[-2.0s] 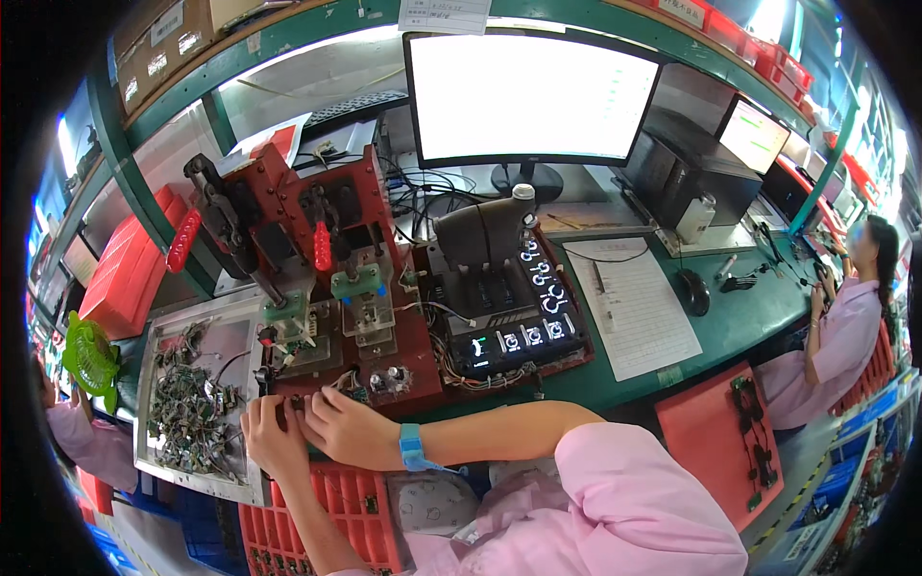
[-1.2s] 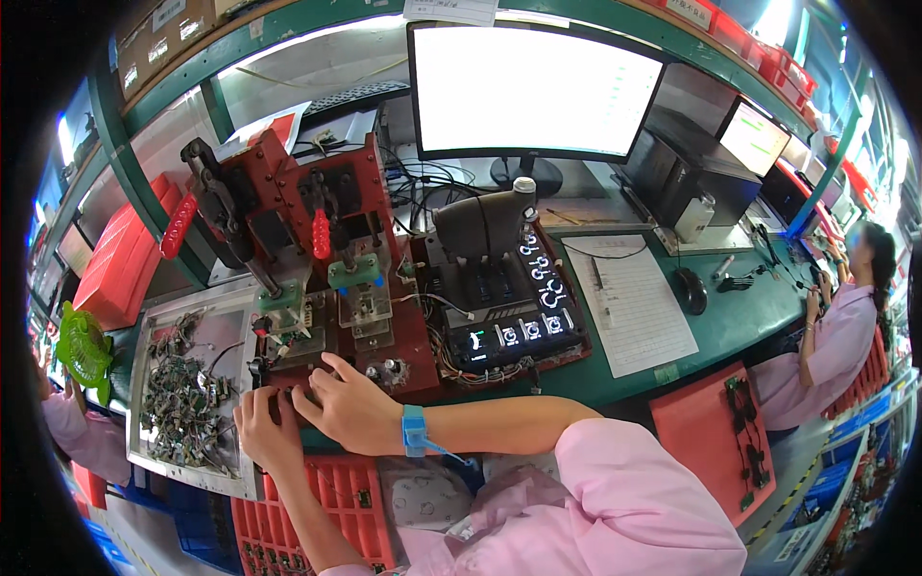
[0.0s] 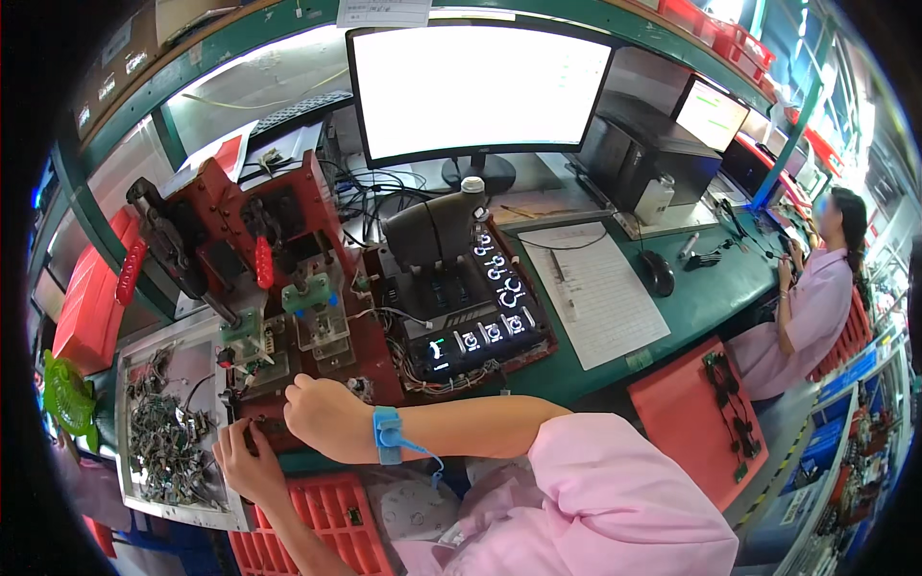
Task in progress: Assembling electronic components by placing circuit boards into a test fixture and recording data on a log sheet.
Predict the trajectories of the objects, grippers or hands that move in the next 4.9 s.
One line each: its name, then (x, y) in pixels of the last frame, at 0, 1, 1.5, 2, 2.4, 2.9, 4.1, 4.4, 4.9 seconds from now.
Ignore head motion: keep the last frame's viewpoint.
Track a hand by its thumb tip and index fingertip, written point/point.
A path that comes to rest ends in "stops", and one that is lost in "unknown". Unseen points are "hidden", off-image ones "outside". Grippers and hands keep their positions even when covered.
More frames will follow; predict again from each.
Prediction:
right hand: (314, 428)/(309, 417) (342, 412)/(331, 397) (340, 410)/(335, 399) (339, 417)/(339, 408) (338, 399)/(339, 393) (345, 392)/(346, 386) (341, 393)/(345, 390) (341, 391)/(344, 387) (354, 396)/(352, 390)

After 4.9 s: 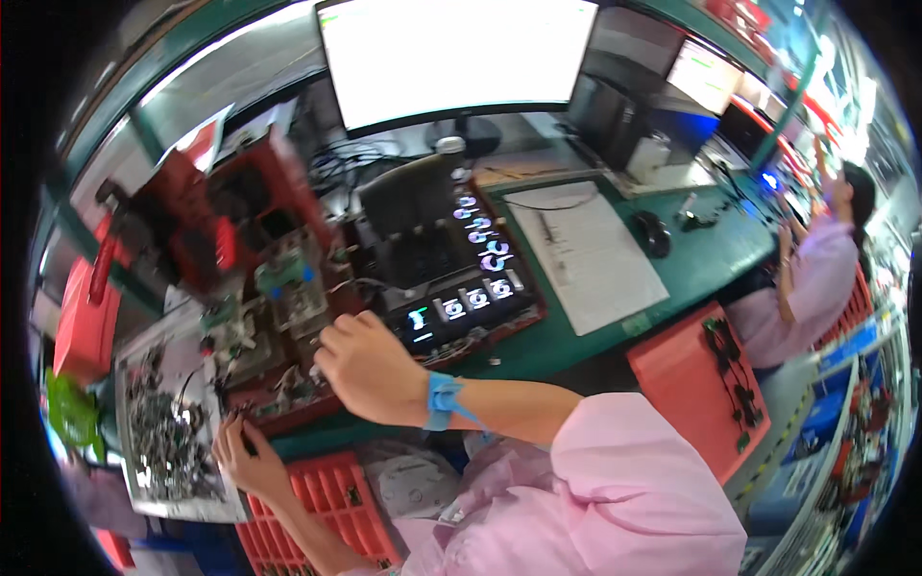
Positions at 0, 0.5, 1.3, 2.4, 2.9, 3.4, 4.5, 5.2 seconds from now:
small red-handled toggle clamp lever: (225, 245) (225, 245) (225, 245) (200, 192) (218, 154) stops
small green circuit board with wires: (300, 304) (300, 304) (300, 304) (300, 304) (300, 313) (332, 304) (390, 301) (387, 298)
small green circuit board with wires: hidden hidden hidden hidden hidden (183, 430) (204, 431) (210, 441)
left hand: (242, 425)/(237, 419) (245, 427)/(242, 421) (208, 376)/(195, 357) (213, 359)/(207, 353) (224, 427)/(205, 407) (234, 464)/(221, 457) (219, 430)/(199, 417) (218, 444)/(207, 430)
right hand: (335, 376)/(333, 370) (333, 371)/(335, 367) (322, 358)/(310, 338) (188, 218)/(184, 190) (332, 281)/(326, 263) (353, 284)/(364, 284) (436, 313)/(423, 300) (412, 347)/(398, 334)

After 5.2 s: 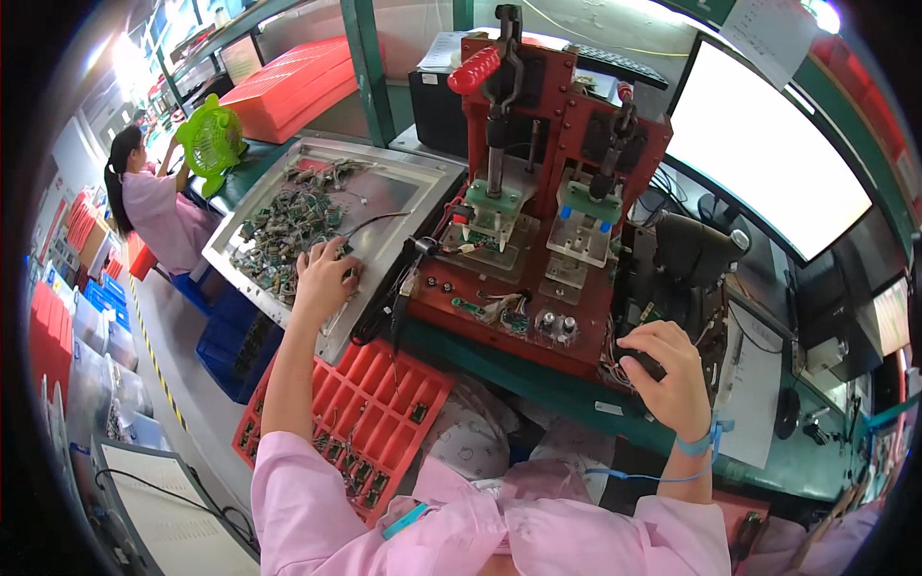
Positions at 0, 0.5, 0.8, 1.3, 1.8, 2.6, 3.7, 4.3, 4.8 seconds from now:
small red-handled toggle clamp lever: (627, 95) (627, 95) (627, 95) (627, 95) (627, 95) (627, 95) (615, 158) (610, 176) (610, 176)
small green circuit board with wires: (349, 272) (479, 303) (553, 304) (561, 288) (558, 264) (571, 265) (564, 258) stops
left hand: (351, 279)/(353, 262) (477, 294)/(488, 274) (542, 326)/(563, 301) (546, 291)/(547, 277) (545, 289)/(550, 252) (550, 294)/(558, 254) (539, 288)/(523, 250) (443, 215)/(447, 207) (416, 272)/(409, 270)
right hand: (627, 362)/(629, 345) (576, 353)/(590, 288) (551, 323)/(550, 281) (558, 311)/(570, 281) (572, 275)/(573, 262) (579, 274)/(581, 259) (616, 172)/(604, 147) (543, 266)/(533, 256) (433, 290)/(432, 286)

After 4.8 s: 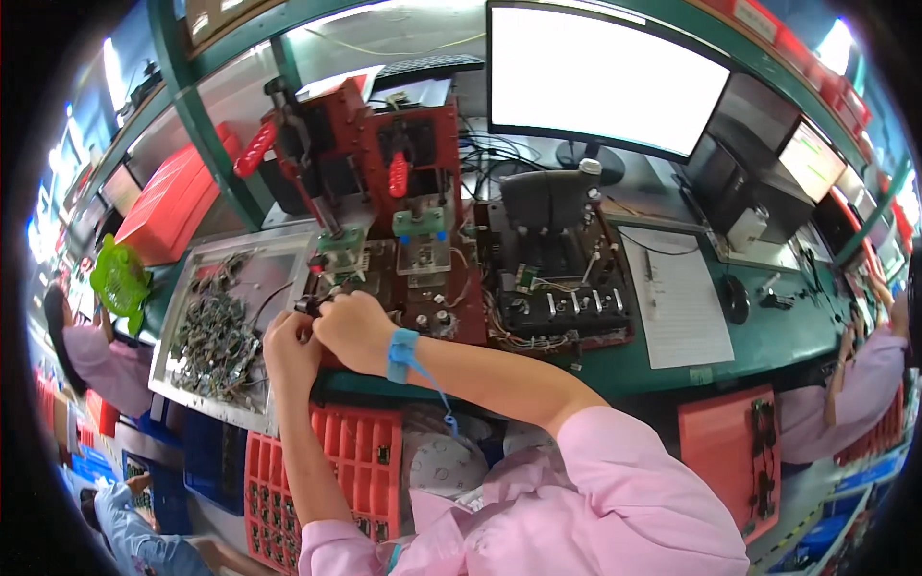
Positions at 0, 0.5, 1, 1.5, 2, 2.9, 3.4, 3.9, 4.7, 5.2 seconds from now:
right hand: (334, 338)/(333, 335) (329, 340)/(331, 334) (328, 338)/(330, 329) (327, 339)/(330, 327) (320, 344)/(321, 338) (353, 373)/(349, 354) (375, 379)/(353, 342) (370, 365)/(345, 328) (375, 367)/(352, 325) (391, 359)/(370, 335)

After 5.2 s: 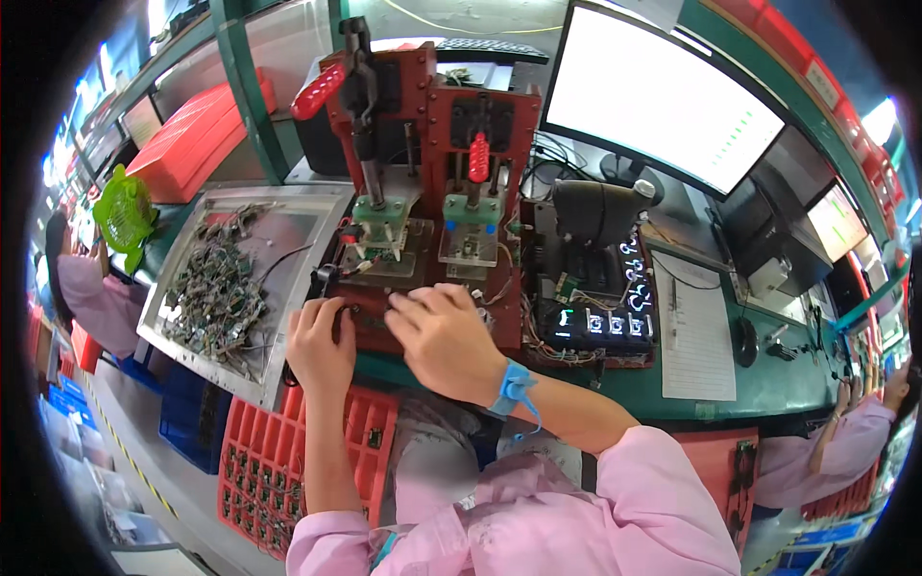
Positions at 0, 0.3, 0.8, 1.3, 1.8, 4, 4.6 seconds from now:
right hand: (409, 347)/(391, 319) (423, 336)/(418, 326) (418, 333)/(416, 326) (416, 344)/(405, 315) (448, 352)/(439, 327) (471, 323)/(470, 315) (494, 296)/(491, 273)

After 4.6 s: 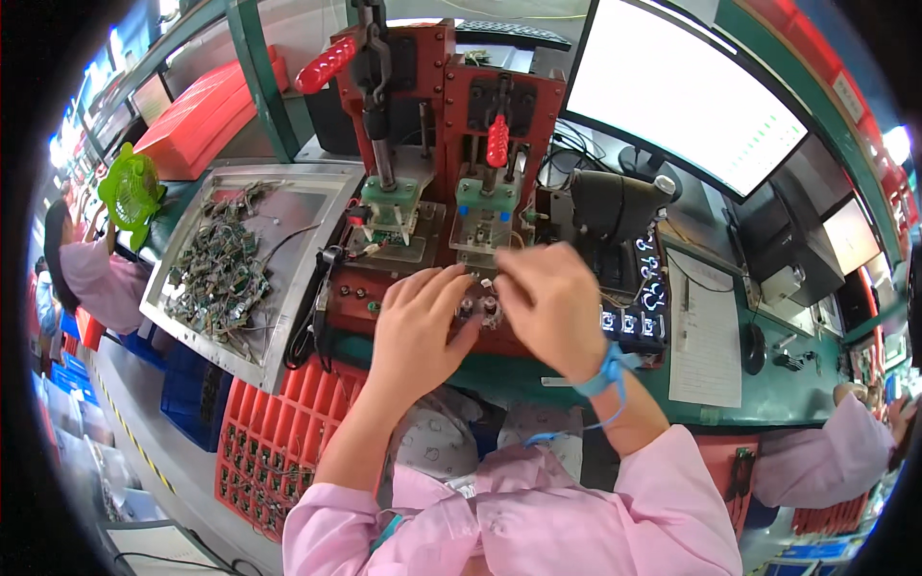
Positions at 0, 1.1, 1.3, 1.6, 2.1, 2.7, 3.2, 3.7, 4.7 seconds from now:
small red-handled toggle clamp lever: (497, 143) (529, 113) (512, 134) (522, 143) (502, 153) hidden hidden hidden hidden
left hand: (467, 314)/(463, 279) (525, 302)/(505, 270) (515, 297)/(495, 268) (458, 273)/(441, 270) (375, 300)/(382, 274) (384, 312)/(387, 295) (390, 309)/(387, 288) (390, 314)/(386, 289) (348, 227)/(352, 215)
right hand: (506, 284)/(505, 261) (527, 113)/(525, 113) (517, 143)/(503, 149) (524, 144)/(505, 145) (508, 152)/(486, 149) (481, 167)/(464, 167) stops

